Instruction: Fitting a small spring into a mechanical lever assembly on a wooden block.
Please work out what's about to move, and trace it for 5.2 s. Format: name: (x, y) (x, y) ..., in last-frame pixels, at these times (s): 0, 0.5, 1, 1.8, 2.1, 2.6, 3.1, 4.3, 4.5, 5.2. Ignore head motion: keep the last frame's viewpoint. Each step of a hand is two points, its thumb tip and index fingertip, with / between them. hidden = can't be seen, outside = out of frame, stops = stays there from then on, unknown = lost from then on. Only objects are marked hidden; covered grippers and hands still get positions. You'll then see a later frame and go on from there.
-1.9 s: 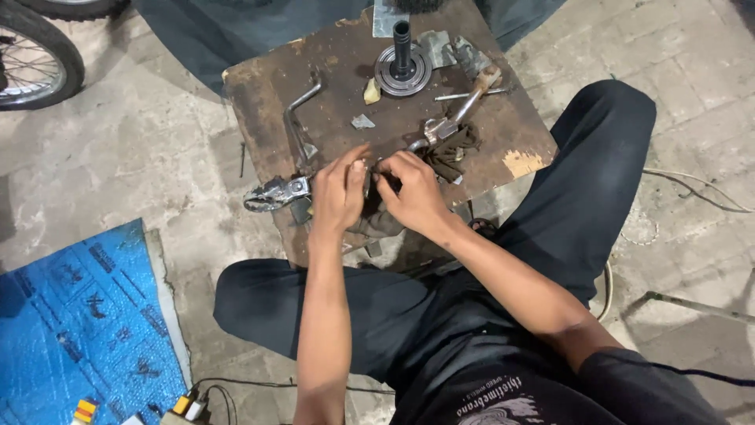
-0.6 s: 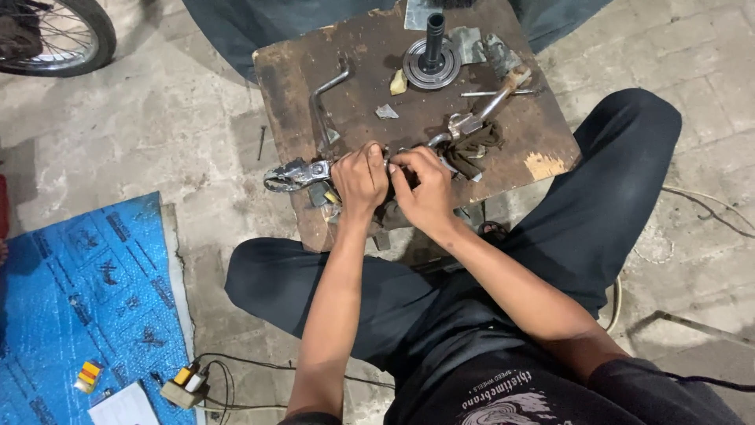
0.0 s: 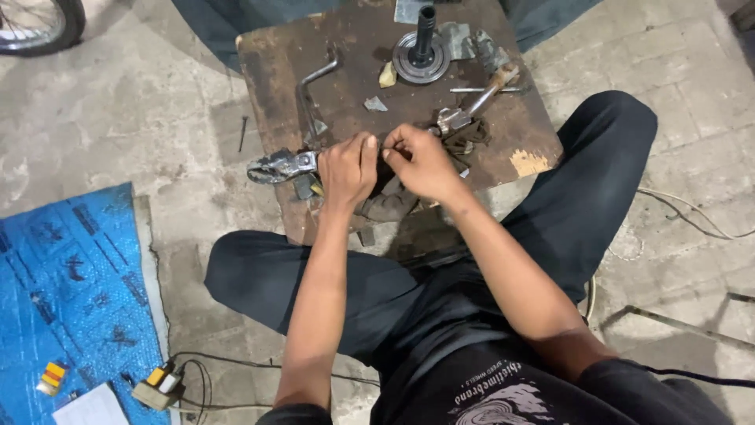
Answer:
left hand: (368, 132)/(369, 157) (368, 131)/(372, 156) (382, 193)/(380, 148) (389, 163)/(380, 147) (387, 161)/(381, 146) (387, 164)/(381, 147) stops

